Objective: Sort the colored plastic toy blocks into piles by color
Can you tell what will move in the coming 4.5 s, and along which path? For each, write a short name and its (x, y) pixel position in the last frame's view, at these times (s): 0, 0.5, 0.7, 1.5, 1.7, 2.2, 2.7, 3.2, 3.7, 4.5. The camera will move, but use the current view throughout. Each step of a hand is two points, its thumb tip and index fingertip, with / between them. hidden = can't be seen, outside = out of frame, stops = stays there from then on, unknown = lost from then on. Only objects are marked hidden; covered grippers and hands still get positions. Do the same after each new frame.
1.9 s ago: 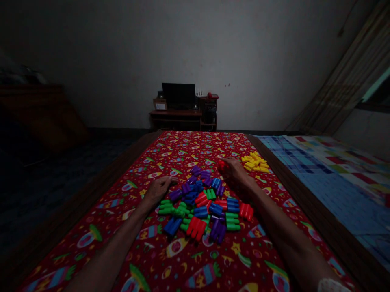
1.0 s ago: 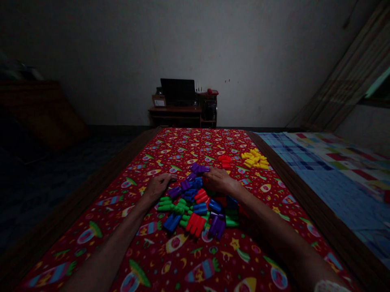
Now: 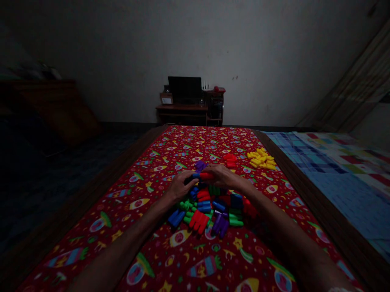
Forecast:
red plastic block: (207, 175) (235, 159) (233, 159) hidden hidden hidden hidden hidden hidden hidden
blue plastic block: (196, 175) (198, 175) (198, 175) (238, 151) (238, 149) (220, 172) hidden hidden hidden hidden
red plastic block: (204, 195) (204, 195) (204, 195) (204, 195) (204, 195) (204, 195) (203, 191) (217, 173) (239, 165) hidden
red plastic block: (199, 221) (199, 221) (199, 221) (199, 221) (199, 221) (199, 221) (199, 221) (199, 221) (206, 206) (238, 157)
left hand: (196, 179)/(198, 177) (195, 179)/(197, 174) (193, 180)/(196, 173) (194, 180)/(196, 177) (194, 180)/(196, 176) (195, 180)/(197, 179) (198, 184)/(200, 185) (201, 193)/(203, 189) (205, 213)/(211, 204) (176, 168)/(180, 165)
right hand: (206, 182)/(202, 179) (235, 162)/(234, 159) (237, 158)/(236, 153) (239, 153)/(236, 150) (238, 150)/(236, 148) (218, 172)/(217, 174) (205, 195)/(205, 190) (218, 175)/(224, 183) (238, 170)/(236, 162) (236, 152)/(234, 153)

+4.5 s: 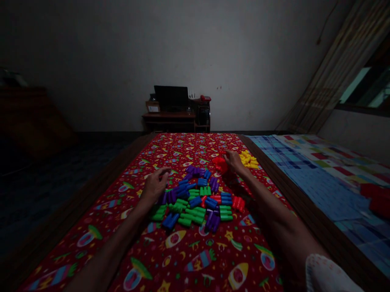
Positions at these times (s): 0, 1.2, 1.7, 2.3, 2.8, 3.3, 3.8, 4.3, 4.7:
red plastic block: (238, 204) (238, 204) (236, 200) (224, 155) hidden hidden hidden hidden hidden
red plastic block: (216, 199) (216, 199) (216, 199) (216, 199) (214, 196) (212, 193) (221, 160) hidden hidden
red plastic block: (204, 202) (204, 202) (204, 202) (204, 202) (204, 202) (204, 202) (204, 202) (201, 202) (215, 169)
left hand: (168, 173)/(172, 171) (160, 181)/(164, 181) stops
right hand: (223, 155)/(221, 156) (211, 161)/(213, 150) (237, 207)/(229, 198) (222, 151)/(224, 156) (205, 202)/(204, 202) (218, 202)/(211, 199) (220, 164)/(217, 160) (206, 212)/(202, 209) (214, 173)/(215, 175)

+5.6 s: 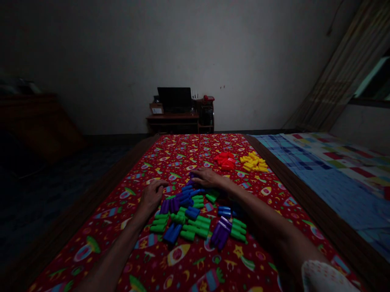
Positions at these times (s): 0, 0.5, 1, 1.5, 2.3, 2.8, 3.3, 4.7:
purple plastic block: hidden (213, 185) (265, 185) (267, 187) (267, 187) hidden hidden hidden
purple plastic block: hidden hidden (222, 185) (219, 184) (275, 189) hidden hidden hidden
purple plastic block: hidden hidden hidden hidden (218, 183) (256, 175) hidden hidden
right hand: (193, 181)/(190, 173) (211, 190)/(205, 185) (260, 186)/(255, 178) (220, 192)/(215, 188) (225, 185)/(221, 183) (252, 179)/(249, 174) (264, 183)/(262, 181) (204, 197)/(199, 192)

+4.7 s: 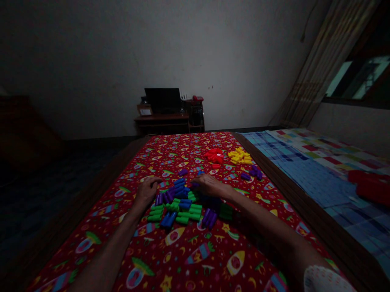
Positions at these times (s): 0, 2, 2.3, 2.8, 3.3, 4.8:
purple plastic block: (168, 197) hidden (189, 188) (202, 190) (250, 167) hidden
purple plastic block: (159, 200) (159, 200) (159, 200) (159, 200) (183, 181) (256, 170)
right hand: (195, 189)/(190, 186) (238, 166)/(236, 168) (201, 193)/(194, 180) (202, 194)/(198, 187) (248, 170)/(247, 169) (254, 164)/(253, 167)

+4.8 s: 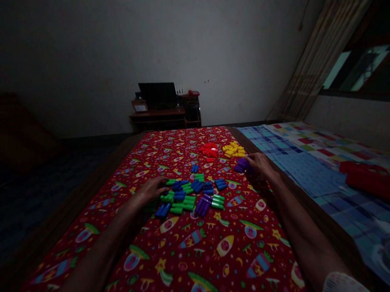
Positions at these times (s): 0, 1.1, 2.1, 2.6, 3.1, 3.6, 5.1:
purple plastic block: (202, 208) (202, 208) (209, 177) (239, 163) hidden hidden hidden
purple plastic block: hidden hidden (190, 195) (191, 193) (195, 185) (247, 165) hidden
purple plastic block: (208, 199) (208, 199) (208, 199) (208, 199) (208, 199) (208, 199) (246, 160)
right hand: (246, 157)/(246, 160) (244, 159)/(244, 160) (213, 177)/(211, 176) (240, 160)/(243, 161) (200, 191)/(194, 188) (247, 172)/(248, 172) (246, 155)/(243, 156)

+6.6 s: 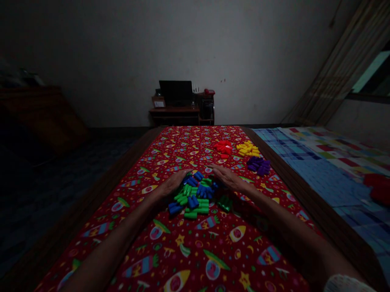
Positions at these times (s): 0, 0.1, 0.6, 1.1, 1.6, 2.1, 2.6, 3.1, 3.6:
green plastic block: (224, 204) (224, 204) (220, 190) (215, 175) (231, 165) (238, 168) (238, 168) (238, 168) hidden
bunch of blue and green blocks: (194, 195) (196, 195) (195, 181) (194, 171) stops
green plastic block: hidden hidden hidden (198, 180) (198, 180) (198, 180) (214, 163) (226, 167) (226, 167)
green plastic block: hidden hidden hidden hidden (190, 184) (192, 187) (191, 179) (195, 179) (241, 184)
left hand: (188, 173)/(194, 171) (184, 187)/(189, 176) (191, 192)/(190, 180) (182, 173)/(183, 175) (181, 172)/(182, 169) (196, 191)/(196, 181) (196, 183)/(195, 173) (192, 177)/(194, 168) (218, 212)/(227, 207)
right hand: (213, 174)/(205, 169) (222, 192)/(216, 175) (204, 192)/(201, 179) (214, 179)/(215, 179) (225, 164)/(223, 164) (201, 188)/(196, 183) (219, 168)/(216, 166) (204, 181)/(199, 174) (232, 174)/(232, 175)

